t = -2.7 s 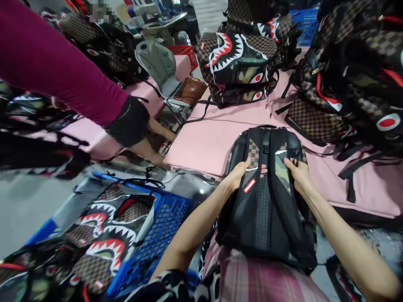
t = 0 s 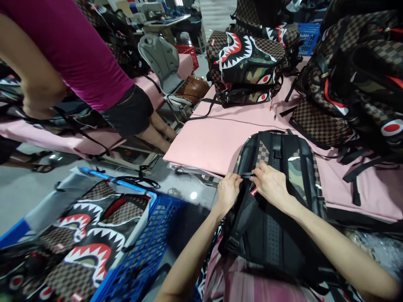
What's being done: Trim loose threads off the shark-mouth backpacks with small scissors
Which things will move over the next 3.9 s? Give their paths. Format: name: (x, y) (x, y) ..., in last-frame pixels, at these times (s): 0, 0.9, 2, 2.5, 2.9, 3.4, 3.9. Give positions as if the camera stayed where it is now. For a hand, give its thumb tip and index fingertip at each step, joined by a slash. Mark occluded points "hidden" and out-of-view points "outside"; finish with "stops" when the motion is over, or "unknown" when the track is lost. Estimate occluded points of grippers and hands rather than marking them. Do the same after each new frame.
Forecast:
black-backed checkered camo backpack: (275, 206) (275, 202) hidden (286, 173) (288, 174) (289, 175) (293, 188)
small black thread snips: (247, 175) (248, 178) hidden (328, 140) (341, 147) (341, 150) (360, 179)

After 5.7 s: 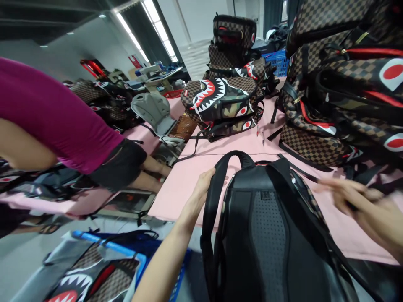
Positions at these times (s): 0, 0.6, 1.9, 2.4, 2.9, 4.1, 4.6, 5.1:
black-backed checkered camo backpack: (269, 235) (256, 229) outside (268, 297) (270, 281) (277, 284) (283, 290) (279, 285)
small black thread snips: hidden (244, 153) hidden hidden (270, 205) (287, 249) (291, 266) (294, 263)
left hand: (216, 169)/(221, 172) (204, 183)/(214, 180) (188, 242)/(198, 234) (182, 254)/(186, 237) (260, 204)/(263, 195) (268, 215)/(257, 216) (265, 208)/(258, 211) (262, 225)/(262, 222)
right hand: (330, 185)/(312, 179) (236, 161)/(243, 162) unknown

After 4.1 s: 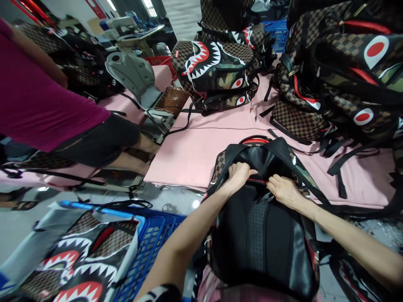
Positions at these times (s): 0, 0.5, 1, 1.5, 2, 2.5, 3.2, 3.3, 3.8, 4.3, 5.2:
small black thread snips: (269, 195) (270, 206) (273, 204) (274, 197) (276, 185) (277, 171) (260, 172) (260, 172) (260, 169) (261, 168) (260, 160)
left hand: (256, 172)/(247, 175) (254, 169)/(248, 173) (251, 182)/(251, 181) (255, 174)/(255, 179) (250, 173)/(251, 174) (254, 176)/(251, 177) (249, 175)/(251, 178) (248, 175)/(250, 178) (247, 174)/(250, 177) (250, 175)/(252, 176) (246, 166)/(249, 173)
right hand: (270, 186)/(271, 190) (269, 195)/(272, 200) (276, 192)/(267, 188) (274, 186)/(268, 187) (279, 181)/(269, 181) (284, 172)/(272, 168) (261, 171)/(262, 170) (260, 171)/(261, 170) (261, 168)/(262, 169) (263, 167)/(263, 169) (263, 161)/(262, 156)

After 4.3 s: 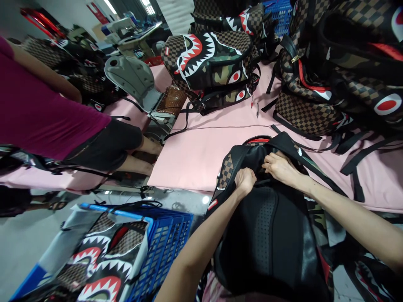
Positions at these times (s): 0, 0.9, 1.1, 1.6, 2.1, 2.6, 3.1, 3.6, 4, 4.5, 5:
black-backed checkered camo backpack: (266, 216) (263, 219) (264, 225) (268, 225) (266, 222) (266, 224) (266, 229) (268, 229) (268, 225) (267, 227) (269, 223)
small black thread snips: (263, 170) (262, 161) (271, 176) (271, 195) (262, 193) (262, 191) (266, 188) (268, 191) (266, 187) (274, 173) (273, 201)
left hand: (252, 177)/(255, 178) (246, 169)/(250, 176) (250, 179)/(252, 177) (248, 197)/(254, 199) (247, 196)/(253, 199) (253, 195)/(253, 197) (260, 186)/(263, 183) (255, 180)/(256, 182) (255, 179)/(257, 182) (258, 201)/(253, 214) (247, 197)/(257, 192)
right hand: (265, 169)/(266, 171) (266, 163)/(264, 157) (276, 176)/(271, 175) (274, 198)/(272, 189) (267, 188)/(267, 187) (266, 185)/(267, 186) (269, 185)/(270, 187) (274, 187)/(275, 187) (269, 185)/(271, 185) (273, 175)/(274, 174) (277, 204)/(275, 199)

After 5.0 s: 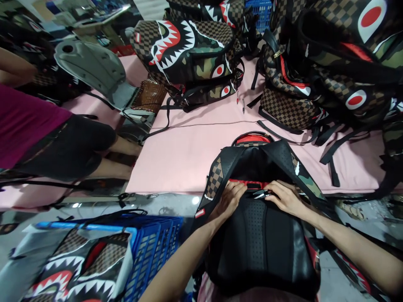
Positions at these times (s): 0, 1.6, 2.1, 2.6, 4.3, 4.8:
black-backed checkered camo backpack: (259, 216) (255, 204) (256, 204) (259, 205) (261, 215) (262, 211)
small black thread snips: (262, 195) (270, 218) (349, 292) (255, 229) (221, 219) (222, 219)
left hand: (238, 194)/(247, 188) (212, 209)/(210, 194) (201, 205)/(202, 195) (215, 203)/(216, 197) (212, 213)/(215, 206) (211, 208)/(213, 203)
right hand: (266, 197)/(264, 193) (276, 221)/(275, 221) (331, 291)/(327, 290) (256, 235)/(256, 218) (225, 221)/(228, 217) (230, 218)/(230, 215)

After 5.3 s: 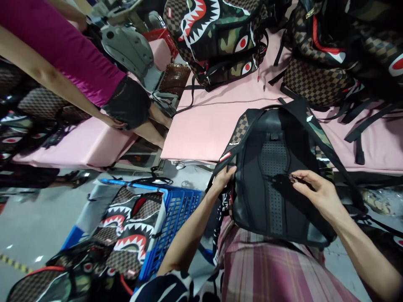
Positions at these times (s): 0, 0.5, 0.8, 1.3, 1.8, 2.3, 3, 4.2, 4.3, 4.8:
black-backed checkered camo backpack: (279, 174) (279, 174) (283, 175) (319, 168) (309, 166) (291, 166) (284, 163) (281, 161) stops
small black thread snips: (288, 177) (326, 204) (350, 222) (360, 225) (366, 222) (358, 209) (367, 204) (324, 211) (319, 208) (317, 205)

